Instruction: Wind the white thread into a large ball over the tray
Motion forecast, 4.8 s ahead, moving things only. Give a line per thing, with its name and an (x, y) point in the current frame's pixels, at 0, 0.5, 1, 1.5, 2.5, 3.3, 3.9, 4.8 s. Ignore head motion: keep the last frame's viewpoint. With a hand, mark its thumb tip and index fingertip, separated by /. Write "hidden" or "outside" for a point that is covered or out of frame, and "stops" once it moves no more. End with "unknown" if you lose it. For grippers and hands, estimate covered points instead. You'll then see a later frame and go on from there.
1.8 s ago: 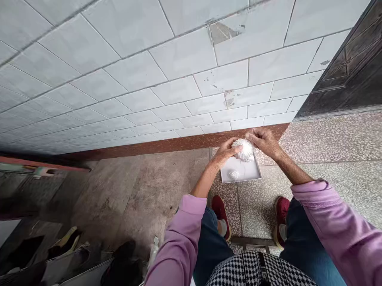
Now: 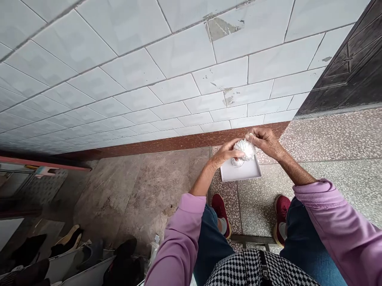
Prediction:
large white thread ball: (244, 150) (235, 137) (229, 141) (240, 145) (241, 150) (228, 136) (239, 149) (226, 139)
left hand: (245, 153)/(247, 143) (234, 137)/(234, 132) (238, 143)/(229, 135) (236, 142)/(239, 138) (243, 147)/(244, 141) (228, 135)/(226, 132) (240, 143)/(241, 145) (231, 137)/(225, 132)
right hand: (243, 134)/(255, 141) (240, 134)/(246, 141) (234, 146)/(242, 153) (241, 133)/(250, 142) (240, 138)/(251, 142) (235, 146)/(243, 152) (239, 136)/(254, 143) (229, 155)/(240, 161)

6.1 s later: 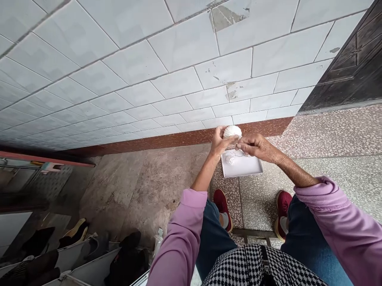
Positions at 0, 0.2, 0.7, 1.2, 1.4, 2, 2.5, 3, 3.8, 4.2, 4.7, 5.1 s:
large white thread ball: (232, 134) (243, 144) (240, 140) (229, 132) (234, 136) (246, 145) (237, 135) (239, 142) (232, 136) (249, 148) (243, 143) (235, 133)
left hand: (238, 135)/(228, 129) (244, 138)/(243, 136) (240, 139)/(240, 132) (235, 134)/(224, 127) (243, 141)/(230, 130) (246, 146)/(246, 137) (236, 134)/(233, 127) (243, 143)/(241, 135) (238, 139)/(233, 130) (247, 147)/(251, 139) (245, 143)/(243, 132) (233, 131)/(231, 127)
right hand: (235, 146)/(243, 153) (244, 134)/(254, 141) (243, 131)/(250, 138) (234, 149)/(239, 156) (238, 143)/(243, 149) (244, 129)/(254, 138) (239, 136)/(244, 143) (246, 130)/(249, 140) (237, 140)/(240, 148) (246, 127)/(255, 138) (242, 127)/(249, 135) (235, 145)/(235, 149)

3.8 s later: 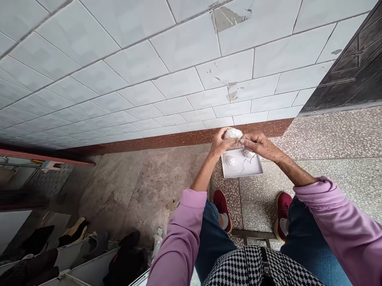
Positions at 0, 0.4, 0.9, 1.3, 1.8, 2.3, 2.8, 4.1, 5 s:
large white thread ball: (233, 137) (249, 148) (244, 143) (236, 133) (239, 142) (245, 143) (229, 133) (236, 135) (234, 133)
left hand: (239, 140)/(234, 130) (248, 148)/(252, 139) (245, 143)/(243, 132) (234, 132)/(231, 127) (243, 140)/(238, 135) (243, 140)/(240, 136) (234, 136)/(228, 127) (244, 144)/(238, 129) (228, 134)/(235, 128)
right hand: (238, 140)/(241, 148) (247, 128)/(255, 139) (243, 128)/(250, 135) (236, 146)/(236, 149) (244, 130)/(250, 140) (244, 129)/(253, 137) (234, 146)/(239, 154) (240, 138)/(248, 147) (242, 131)/(248, 138)

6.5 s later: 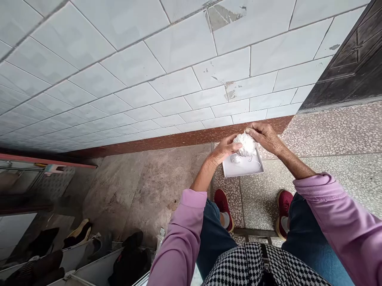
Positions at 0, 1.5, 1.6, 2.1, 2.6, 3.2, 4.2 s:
large white thread ball: (244, 145) (238, 136) (237, 136) (228, 133) (244, 145) (234, 133) (244, 147)
left hand: (243, 144)/(244, 138) (237, 137)/(236, 128) (236, 137)/(234, 128) (234, 136)/(224, 125) (246, 146)/(244, 137) (232, 131)/(234, 129) (248, 148)/(244, 142)
right hand: (245, 129)/(251, 137) (245, 134)/(247, 136) (246, 135)/(247, 138) (233, 146)/(243, 152) (242, 133)/(252, 139) (240, 133)/(246, 140) (241, 133)/(254, 138)

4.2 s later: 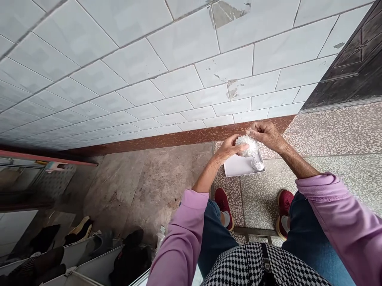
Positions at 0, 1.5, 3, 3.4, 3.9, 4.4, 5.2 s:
large white thread ball: (246, 146) (236, 132) (237, 134) (229, 132) (246, 146) (242, 140) (239, 141)
left hand: (250, 146)/(246, 141) (232, 132)/(234, 126) (233, 132)/(234, 127) (236, 133)/(226, 126) (248, 147)/(248, 137) (237, 135)/(241, 131) (243, 144)/(236, 133)
right hand: (243, 131)/(256, 136) (240, 134)/(249, 140) (242, 133)/(249, 140) (236, 145)/(242, 151) (244, 135)/(255, 139) (244, 131)/(253, 136) (248, 127)/(258, 134)

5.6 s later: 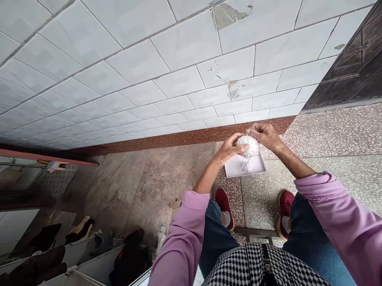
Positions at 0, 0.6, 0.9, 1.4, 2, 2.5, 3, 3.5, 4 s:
large white thread ball: (248, 146) (228, 130) (233, 135) (245, 145) (229, 132) (246, 145) (237, 135) (230, 132) (248, 145)
left hand: (251, 146)/(248, 138) (225, 125)/(226, 125) (240, 136)/(232, 129) (249, 146)/(247, 138) (231, 128)/(227, 127) (248, 140)/(247, 139) (231, 131)/(236, 128) (234, 131)/(227, 126) (250, 148)/(248, 137)
right hand: (243, 130)/(256, 136) (237, 142)/(244, 149) (239, 140)/(247, 147) (244, 131)/(256, 138) (236, 147)/(241, 152) (247, 130)/(258, 138) (241, 131)/(249, 138) (235, 143)/(246, 149) (245, 130)/(259, 139)

